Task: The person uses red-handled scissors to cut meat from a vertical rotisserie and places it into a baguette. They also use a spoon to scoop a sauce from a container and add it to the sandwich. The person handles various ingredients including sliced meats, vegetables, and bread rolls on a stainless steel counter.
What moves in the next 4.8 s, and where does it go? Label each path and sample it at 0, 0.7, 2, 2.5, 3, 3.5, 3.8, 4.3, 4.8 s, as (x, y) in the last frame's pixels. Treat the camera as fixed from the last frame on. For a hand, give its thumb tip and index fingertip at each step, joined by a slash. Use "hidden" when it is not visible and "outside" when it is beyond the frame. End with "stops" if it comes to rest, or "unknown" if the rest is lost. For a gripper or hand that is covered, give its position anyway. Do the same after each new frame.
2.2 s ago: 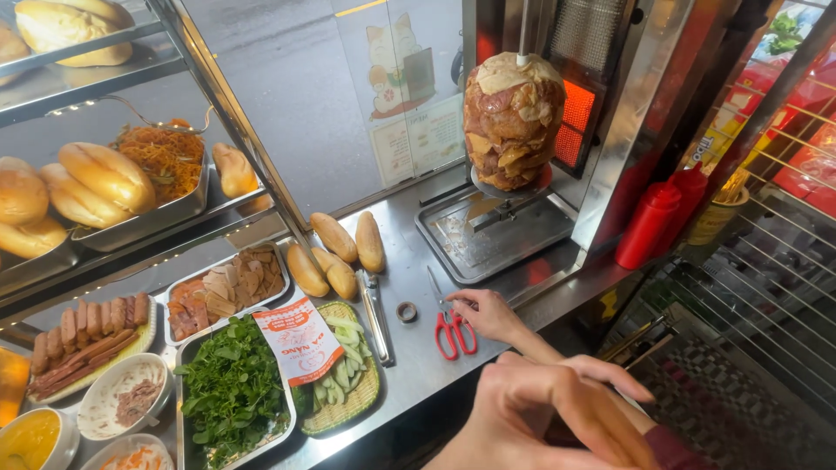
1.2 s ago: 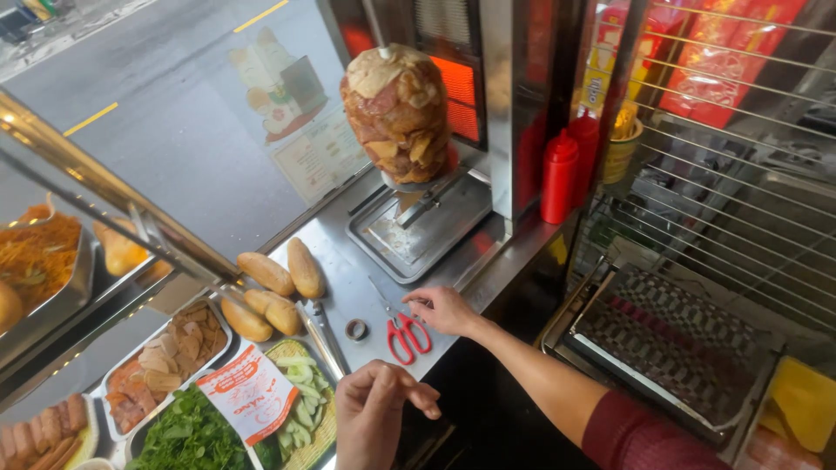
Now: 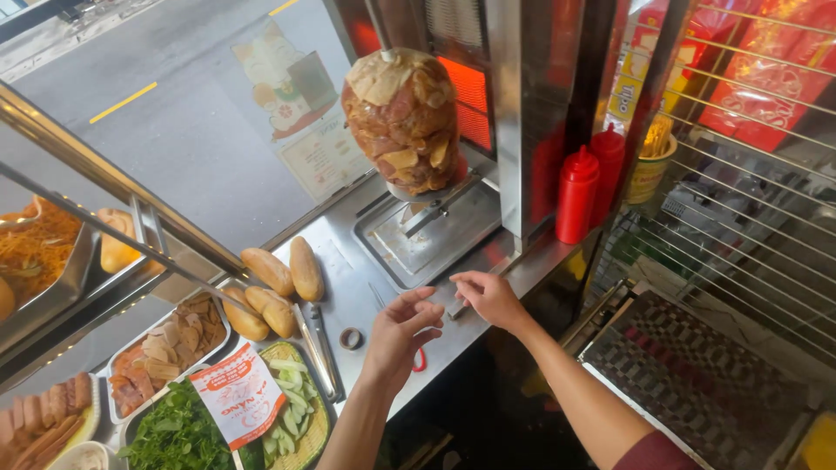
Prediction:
red-handled scissors: (408, 342) (408, 342) (418, 333) (425, 245) (421, 169) (426, 166) (430, 172) (421, 292) (428, 304)
small dark meat scrap: hidden hidden hidden hidden hidden hidden hidden (362, 333) (397, 341)
left hand: (441, 309)/(434, 293) (350, 284)/(362, 291) (345, 354)/(357, 356) (332, 276)/(343, 278) (362, 155)/(368, 159) (370, 147)/(373, 154) (372, 149)/(376, 155) (363, 338)/(367, 339) (394, 348)/(395, 350)
right hand: (460, 284)/(451, 281) (411, 294)/(408, 288) (408, 351)/(422, 338) (425, 254)/(417, 269) (419, 166)/(418, 193) (425, 174)/(423, 187) (429, 182)/(432, 193) (419, 300)/(427, 309) (423, 313)/(436, 321)

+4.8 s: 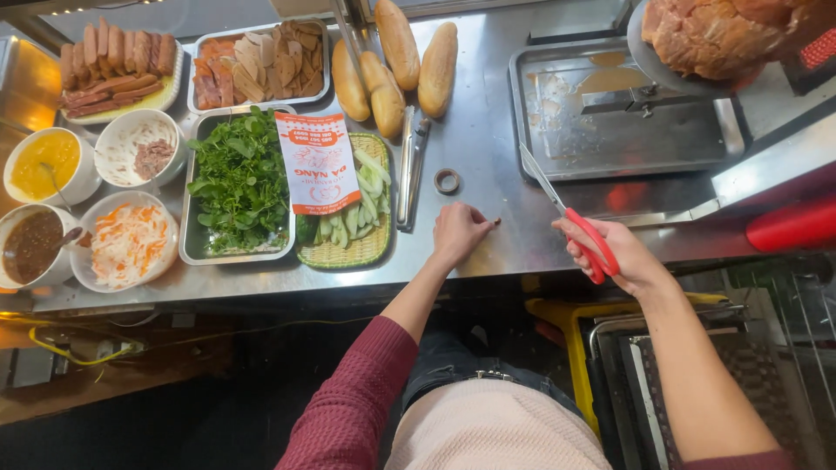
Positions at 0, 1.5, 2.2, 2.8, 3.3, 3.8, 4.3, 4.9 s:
red-handled scissors: (568, 214) (608, 203) (609, 198) (619, 177) (641, 141) (649, 133) (659, 134) (670, 153)
left hand: (490, 225)/(487, 225) (474, 219)/(453, 233) (470, 217)/(449, 238) (472, 217)/(451, 240) (469, 218)/(466, 233) (467, 216)/(464, 233) stops
right hand: (562, 222)/(566, 239) (592, 213)/(594, 226) (594, 214)/(588, 207) (603, 195)/(603, 176) (620, 158)/(619, 140) (627, 151)/(619, 145) (638, 152)/(632, 143) (651, 170)/(652, 164)

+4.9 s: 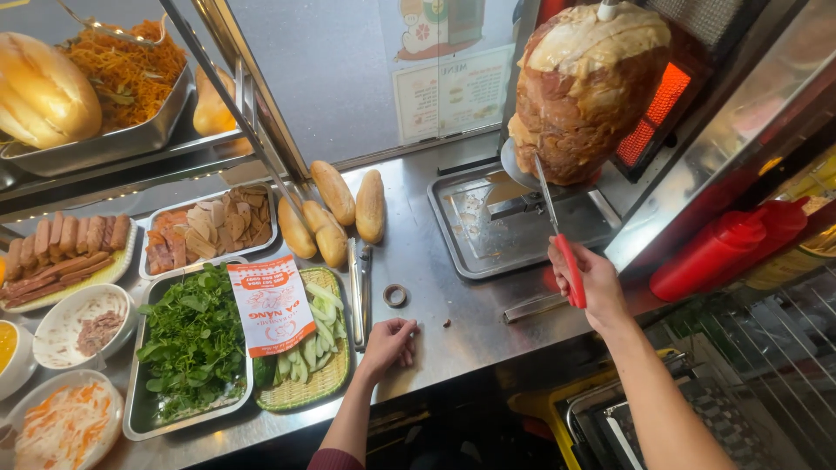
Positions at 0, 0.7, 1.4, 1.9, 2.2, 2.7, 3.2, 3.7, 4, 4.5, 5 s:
red-handled scissors: (558, 236) (586, 254) (545, 239) (527, 207) (521, 197) (507, 181) (489, 148) (491, 151) (497, 163) (497, 217) (520, 283)
left hand: (416, 321)/(418, 333) (414, 321)/(417, 332) (415, 325)/(417, 336) (419, 332)/(417, 333) (417, 329)/(416, 335) (415, 330)/(418, 336) (412, 327)/(413, 337) (417, 314)/(423, 324) (451, 210)/(459, 215) (426, 184)/(432, 188) (483, 254)/(486, 254)
right hand: (549, 251)/(550, 247) (571, 269)/(575, 259) (538, 250)/(531, 244) (521, 214)/(512, 216) (515, 207)/(510, 211) (499, 182)/(497, 195) (483, 148)/(481, 166) (480, 152)/(483, 171) (486, 162)/(493, 181) (489, 220)/(491, 235) (506, 291)/(517, 295)

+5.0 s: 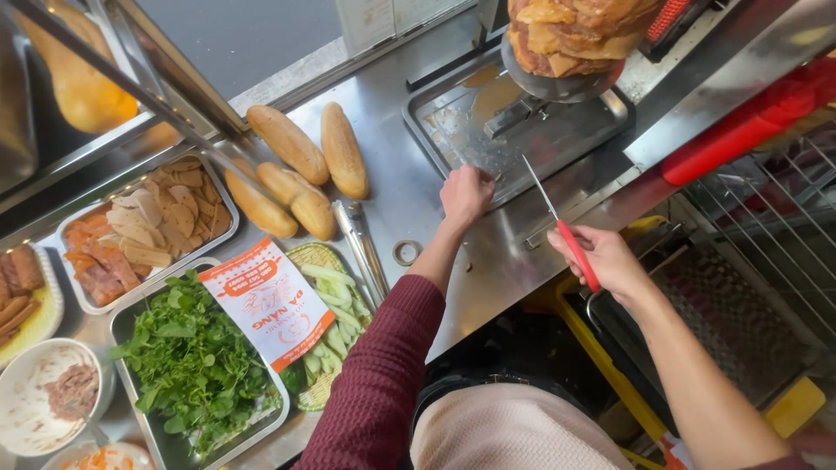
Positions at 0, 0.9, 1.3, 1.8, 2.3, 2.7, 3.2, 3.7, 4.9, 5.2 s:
red-handled scissors: (560, 223) (573, 185) (592, 142) (621, 69) (610, 61) (606, 73) (572, 200) (568, 220) (498, 213) (444, 197)
small tan meat sliver: (498, 178) (481, 232) (462, 257) (462, 257) (462, 257) (462, 257) (462, 257) (462, 257) (462, 257) hidden
small pale meat scrap: hidden hidden hidden hidden hidden (530, 27) (463, 253) (452, 267) hidden hidden
left hand: (491, 185)/(491, 183) (481, 234)/(477, 231) (476, 171)/(479, 168) (530, 33)/(522, 28) (534, 31)/(532, 23) (530, 32)/(530, 41) (462, 263)/(459, 263) (447, 247)/(453, 228) (473, 206)/(471, 226) (489, 252)/(492, 248)
right hand: (550, 238)/(555, 234) (569, 206)/(564, 193) (605, 163)/(567, 163) (628, 74)/(602, 107) (614, 71)/(593, 100) (617, 82)/(591, 107) (577, 219)/(565, 212) (567, 241)/(560, 228) (478, 235)/(499, 205) (426, 237)/(452, 183)

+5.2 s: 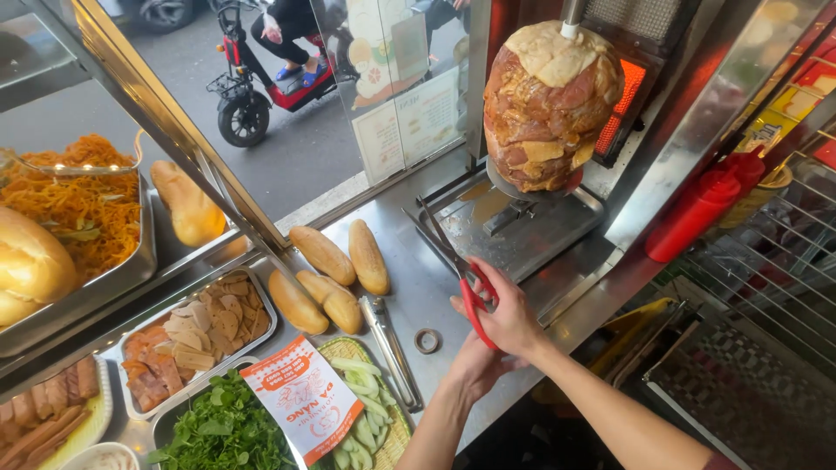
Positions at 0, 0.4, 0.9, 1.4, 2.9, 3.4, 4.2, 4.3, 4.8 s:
red-handled scissors: (464, 272) (504, 256) (567, 204) (581, 197) (600, 174) (596, 195) (585, 267) (586, 263) (590, 258)
left hand: (509, 322)/(511, 319) (510, 341)/(510, 343) (511, 322)/(518, 318) (510, 318)/(517, 316) (522, 307)/(529, 309) (526, 303)/(532, 306) (514, 306)/(519, 307) (510, 311)/(515, 313) (477, 315)/(482, 317)
right hand: (452, 306)/(469, 260) (484, 276)/(505, 240) (551, 207)/(554, 206) (565, 198)/(565, 194) (587, 173)/(579, 187) (582, 197)/(577, 201) (598, 288)/(603, 268) (598, 279)/(602, 264) (594, 276)/(603, 260)

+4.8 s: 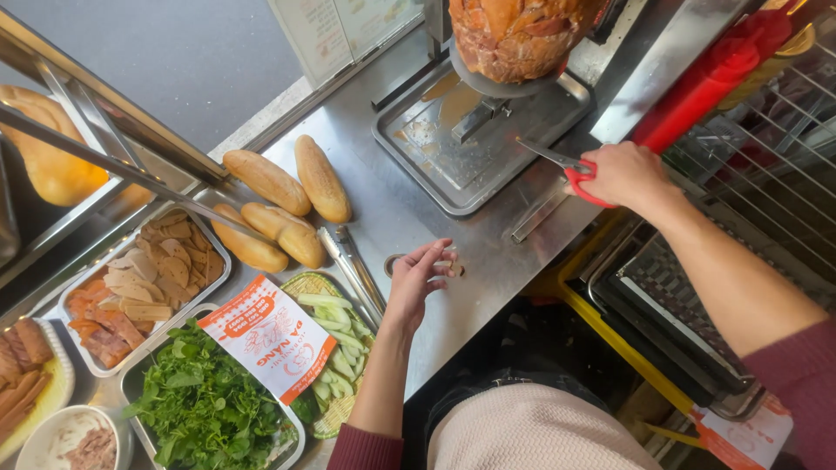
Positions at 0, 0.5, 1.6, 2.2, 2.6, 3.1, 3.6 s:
red-handled scissors: (570, 164) (523, 272) (424, 274) (436, 276) stops
small golden meat scrap: (517, 138) (454, 260) (473, 269) stops
left hand: (443, 244)/(450, 242) (415, 250)/(422, 247) (391, 296)/(404, 304) (482, 281)/(494, 289) (588, 261)/(567, 232) (591, 365)/(546, 310) outside
right hand: (574, 186)/(583, 164) (526, 301)/(531, 262) (427, 303)/(435, 293) (502, 255)/(490, 260) (591, 270)/(552, 250) (491, 272)/(458, 288) outside

